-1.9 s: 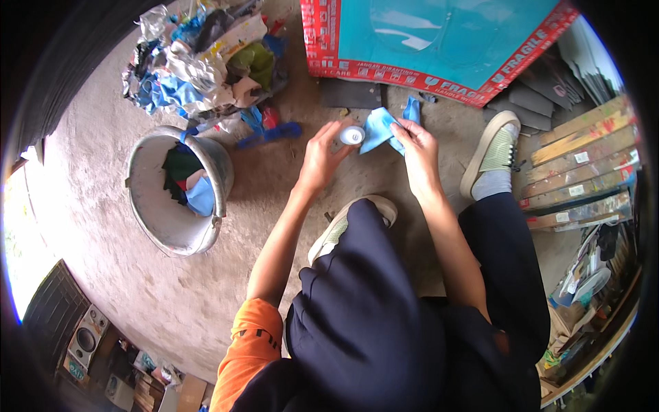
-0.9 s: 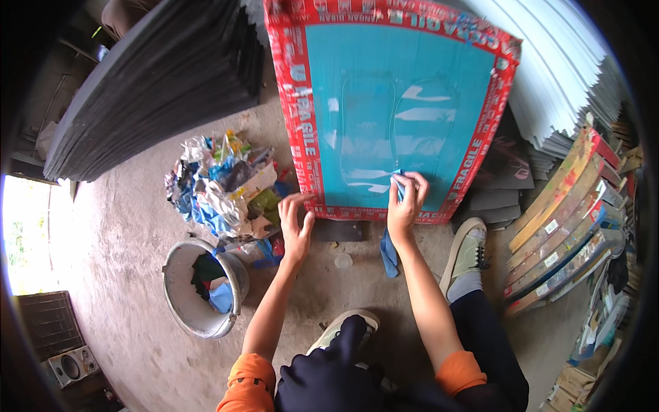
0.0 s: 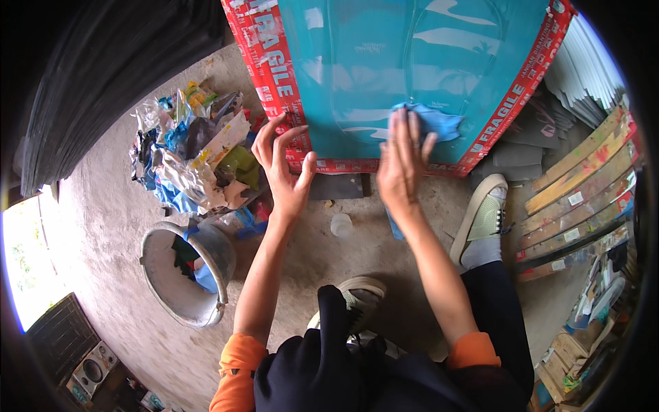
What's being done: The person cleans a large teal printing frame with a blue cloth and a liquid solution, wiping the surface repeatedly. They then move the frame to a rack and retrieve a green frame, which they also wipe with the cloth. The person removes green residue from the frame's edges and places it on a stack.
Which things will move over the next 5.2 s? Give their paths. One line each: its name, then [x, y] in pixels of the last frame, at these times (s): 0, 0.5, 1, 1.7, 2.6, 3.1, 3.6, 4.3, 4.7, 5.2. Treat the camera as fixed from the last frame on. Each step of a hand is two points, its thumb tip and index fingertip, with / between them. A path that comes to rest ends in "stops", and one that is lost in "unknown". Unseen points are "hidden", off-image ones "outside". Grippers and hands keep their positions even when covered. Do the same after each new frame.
light blue square cloth: [425, 122] [416, 121] [419, 126] [418, 127] [390, 119] [401, 121] [393, 118] [427, 124] [367, 100] [361, 117]
left hand: [319, 155]/[303, 132] [322, 154]/[303, 128] [328, 152]/[306, 122] [319, 152]/[297, 123] [324, 149]/[299, 119] [325, 152]/[299, 121] [325, 151]/[298, 120] stops
right hand: [383, 142]/[393, 112] [378, 147]/[373, 120] [381, 151]/[382, 122] [379, 150]/[377, 122] [362, 157]/[352, 133] [377, 147]/[368, 124] [369, 154]/[358, 128] [400, 151]/[398, 122] [343, 145]/[331, 117] [335, 157]/[325, 129]

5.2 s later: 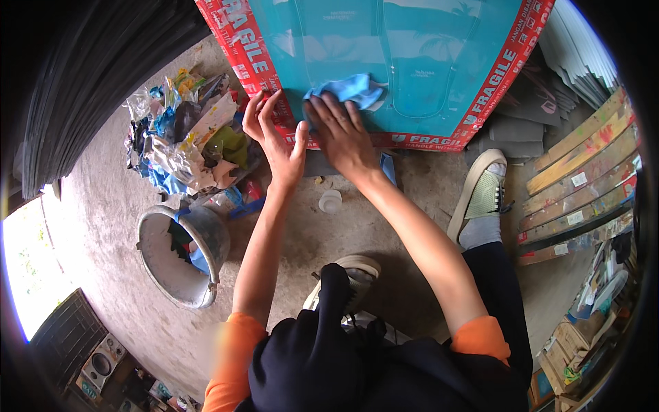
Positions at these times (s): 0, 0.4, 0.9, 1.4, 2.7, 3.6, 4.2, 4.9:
light blue square cloth: [348, 92] [406, 124] [362, 98] [430, 182] [523, 304] [367, 190] [349, 190] [351, 199]
small white plastic bottle: [329, 202] [329, 202] [329, 202] [329, 202] [329, 202] [334, 200] [335, 191] [337, 190]
left hand: [310, 120]/[276, 94] [310, 121]/[278, 96] [306, 156]/[277, 126] [365, 200]/[330, 122] [571, 294]/[563, 263] [343, 211]/[330, 178] [340, 202]/[326, 186] [336, 206]/[325, 190]
right hand: [323, 133]/[311, 105] [369, 140]/[378, 115] [358, 116]/[343, 106] [483, 197]/[494, 175] [556, 287]/[554, 264] [361, 192]/[361, 183] [356, 181]/[357, 173] [355, 184]/[352, 178]

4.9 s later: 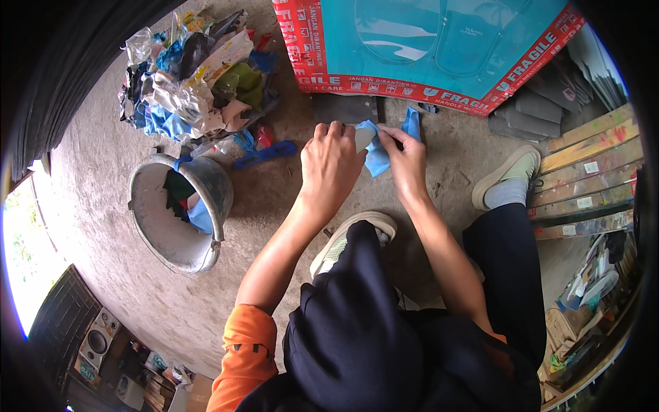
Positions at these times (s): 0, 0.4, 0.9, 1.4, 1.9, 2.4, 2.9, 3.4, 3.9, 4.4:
light blue square cloth: [374, 150] [376, 156] [399, 145] [417, 74] [417, 51] [390, 46] [417, 38] [365, 37] [376, 28] [377, 43]
left hand: [359, 154]/[349, 136] [363, 160]/[350, 142] [370, 160]/[372, 136] [334, 140]/[342, 118] [291, 74]/[304, 65] [328, 51]/[317, 40] [331, 46]/[320, 38] [328, 51]/[316, 39] [333, 53]/[320, 42] [333, 50]/[320, 40]
right hand: [380, 134]/[375, 128] [383, 138]/[377, 133] [414, 133]/[410, 128] [418, 62]/[421, 61] [411, 53]/[412, 50] [379, 55]/[375, 51] [403, 50]/[398, 43] [367, 63]/[356, 52] [383, 54]/[373, 46] [378, 65]/[373, 61]

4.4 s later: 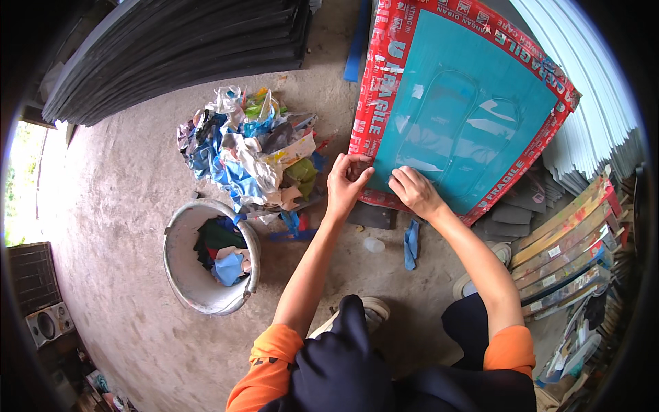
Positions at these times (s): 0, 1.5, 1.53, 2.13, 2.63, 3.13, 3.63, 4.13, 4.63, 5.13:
light blue square cloth: [402, 169] [396, 157] [397, 150] [399, 135] [385, 154] [417, 179] [393, 166] [417, 179] [417, 184] [397, 169]
right hand: [399, 186]/[397, 182] [400, 156]/[398, 155] [404, 148]/[403, 148] [404, 145]/[400, 141] [392, 164]/[388, 158] [422, 183]/[419, 179] [398, 172]/[398, 171] [417, 183]/[416, 181] [419, 188]/[421, 186] [404, 172]/[405, 172]

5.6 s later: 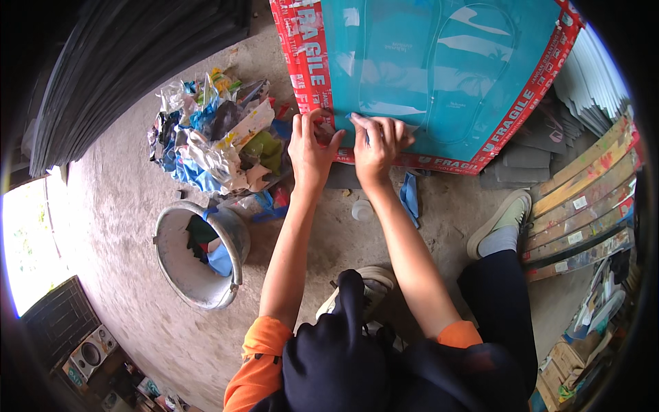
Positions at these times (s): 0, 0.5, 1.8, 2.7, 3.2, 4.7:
light blue square cloth: [355, 117] [370, 119] [377, 105] [394, 129] [420, 139] [380, 205]
right hand: [361, 123]/[359, 121] [380, 121]/[378, 119] [383, 118]/[376, 114] [398, 131]/[395, 132] [416, 138]/[414, 137] [413, 193]/[418, 189]

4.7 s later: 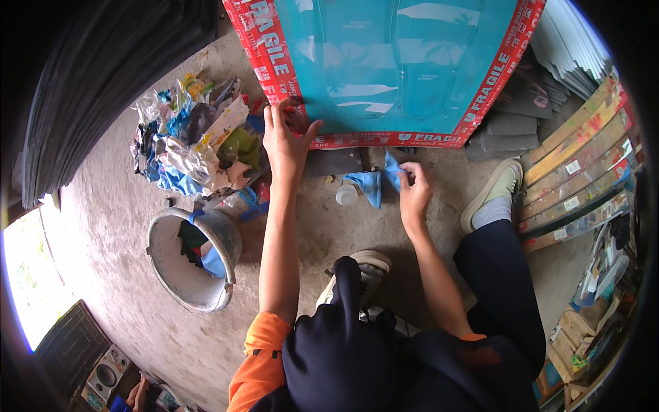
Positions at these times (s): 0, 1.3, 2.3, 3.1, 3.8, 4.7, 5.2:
light blue square cloth: [367, 185] [367, 185] [367, 185] [367, 185] [367, 185] [497, 296] outside
narrow folded blue cloth: [393, 170] [410, 118] [386, 99] [436, 90] [407, 159] stops
left hand: [319, 123]/[292, 102] [318, 127]/[296, 104] [314, 121]/[299, 102] [310, 123]/[299, 103] [327, 183]/[322, 169] [498, 245]/[486, 159] unknown
right hand: [399, 172]/[404, 167] [398, 106]/[402, 105] [358, 103]/[355, 101] [410, 82]/[410, 81] [397, 177]/[406, 172] [549, 250]/[578, 221] unknown

